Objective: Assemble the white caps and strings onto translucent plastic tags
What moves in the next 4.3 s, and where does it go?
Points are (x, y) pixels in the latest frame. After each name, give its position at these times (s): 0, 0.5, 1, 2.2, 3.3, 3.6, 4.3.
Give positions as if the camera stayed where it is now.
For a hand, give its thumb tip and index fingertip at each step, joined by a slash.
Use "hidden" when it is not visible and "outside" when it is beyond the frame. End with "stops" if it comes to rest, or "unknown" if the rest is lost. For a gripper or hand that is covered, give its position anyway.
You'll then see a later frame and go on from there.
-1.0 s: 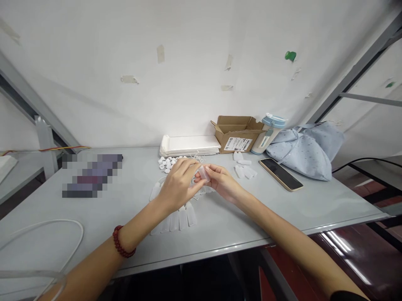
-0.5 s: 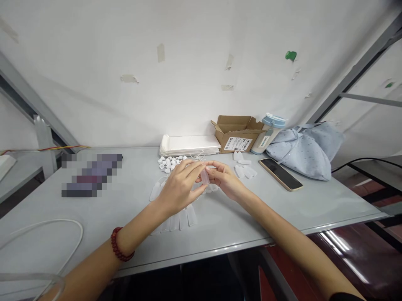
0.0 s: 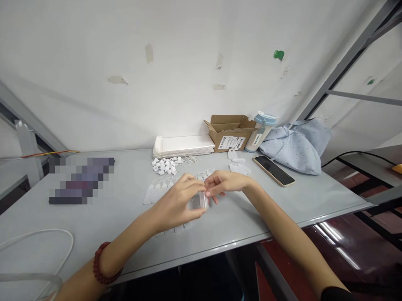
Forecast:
translucent plastic tag: (203, 201) (199, 221) (194, 219) stops
translucent plastic tag: hidden hidden hidden hidden (217, 164) (199, 172) (194, 178)
white cap with string: hidden hidden hidden hidden (180, 160) (180, 166) (188, 175)
left hand: (203, 207)/(212, 197) (201, 226)/(199, 220) (196, 223)/(191, 220) (181, 167)/(186, 167) (180, 159)/(178, 159) (181, 164)/(180, 165) (190, 170)/(192, 170)
right hand: (206, 196)/(207, 198) (210, 215)/(205, 217) (207, 219)/(198, 219) (232, 157)/(228, 157) (220, 168)/(219, 165) (200, 176)/(198, 171) (195, 182)/(191, 176)

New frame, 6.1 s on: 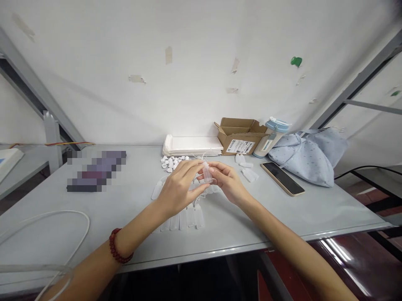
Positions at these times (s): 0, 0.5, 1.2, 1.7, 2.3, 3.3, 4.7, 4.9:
translucent plastic tag: (207, 173) (207, 182) (210, 216) (208, 213) stops
left hand: (207, 182)/(209, 168) (206, 186)/(211, 173) (213, 226)/(210, 216) (211, 222)/(204, 210) (200, 222)/(192, 224) (206, 225)/(194, 225) (190, 164)/(193, 167) (184, 166)/(186, 167)
right hand: (210, 170)/(205, 165) (209, 176)/(202, 177) (215, 215)/(218, 217) (216, 228)/(216, 223) (215, 231)/(217, 223) (212, 230)/(215, 223) (236, 162)/(233, 160) (236, 162)/(233, 162)

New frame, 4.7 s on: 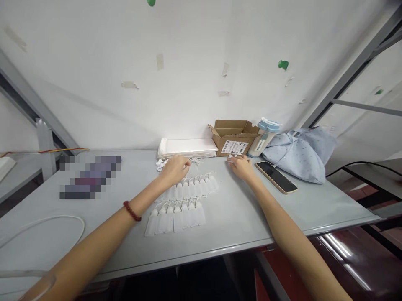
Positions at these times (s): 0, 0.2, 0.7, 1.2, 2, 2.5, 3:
translucent plastic tag: hidden (231, 160) (205, 168) (197, 174) (198, 177) (201, 179) (211, 199)
white cap with string: hidden hidden (185, 169) (189, 173) (193, 175) hidden hidden
left hand: (185, 166)/(189, 169) (178, 169)/(181, 170) (187, 168)/(186, 172) (191, 170)/(189, 175) (197, 174)/(197, 178) (199, 181)/(202, 172) (212, 206)/(215, 192)
right hand: (231, 163)/(228, 161) (231, 163)/(229, 162) (209, 169)/(214, 168) (201, 178)/(207, 178) (198, 184)/(196, 173) (200, 178)/(198, 173) (211, 191)/(211, 193)

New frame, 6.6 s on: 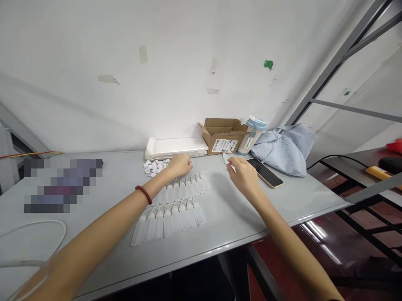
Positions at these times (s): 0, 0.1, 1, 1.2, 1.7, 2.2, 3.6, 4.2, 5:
translucent plastic tag: (231, 166) (230, 167) (185, 168) (185, 174) (186, 176) (187, 175) (208, 213) (208, 213) (206, 211)
white cap with string: hidden hidden (175, 167) (178, 169) (183, 171) (187, 170) hidden hidden hidden
left hand: (188, 167)/(189, 170) (187, 168)/(187, 171) (174, 171)/(176, 172) (176, 173)/(180, 174) (178, 177)/(186, 172) (181, 181)/(190, 171) (212, 224)/(212, 207) (210, 220)/(208, 209) (212, 211)/(204, 197)
right hand: (228, 167)/(226, 164) (233, 168)/(232, 165) (187, 173)/(185, 168) (186, 177)/(185, 172) (184, 181)/(182, 170) (186, 177)/(186, 169) (211, 203)/(210, 207) (210, 207)/(211, 209) (211, 196)/(215, 199)

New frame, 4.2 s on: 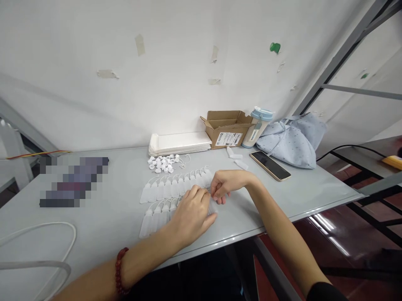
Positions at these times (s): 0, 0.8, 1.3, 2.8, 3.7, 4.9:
translucent plastic tag: (241, 165) (240, 163) (239, 163) (206, 159) (199, 165) (199, 170)
white cap with string: hidden hidden hidden (184, 153) (196, 158) (196, 163)
left hand: (215, 213)/(213, 203) (216, 205)/(208, 191) (189, 171)/(187, 172) (179, 156)/(184, 150) (202, 181)/(203, 161) (199, 179)/(201, 163)
right hand: (215, 201)/(216, 203) (216, 190)/(220, 193) (237, 164)/(237, 161) (207, 162)/(206, 158) (198, 168)/(196, 159) (200, 166)/(195, 165)

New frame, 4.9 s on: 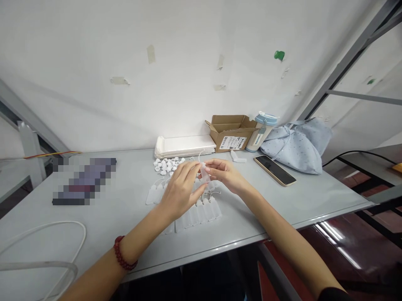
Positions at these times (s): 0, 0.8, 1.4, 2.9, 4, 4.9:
translucent plastic tag: (205, 173) (226, 206) (222, 207) stops
translucent plastic tag: (241, 160) (241, 160) (241, 160) (238, 160) (198, 175) (200, 177)
white cap with string: (202, 166) hidden hidden (217, 197) (217, 197) hidden
white cap with string: hidden hidden hidden (184, 160) (191, 171) (196, 174)
left hand: (205, 182)/(207, 166) (231, 218)/(229, 201) (228, 216)/(223, 203) (188, 164)/(188, 167) (195, 172)/(194, 176) (199, 175)/(201, 175)
right hand: (206, 169)/(201, 168) (227, 198)/(227, 204) (225, 201)/(225, 203) (234, 164)/(235, 164) (200, 179)/(199, 175) (202, 180)/(198, 175)

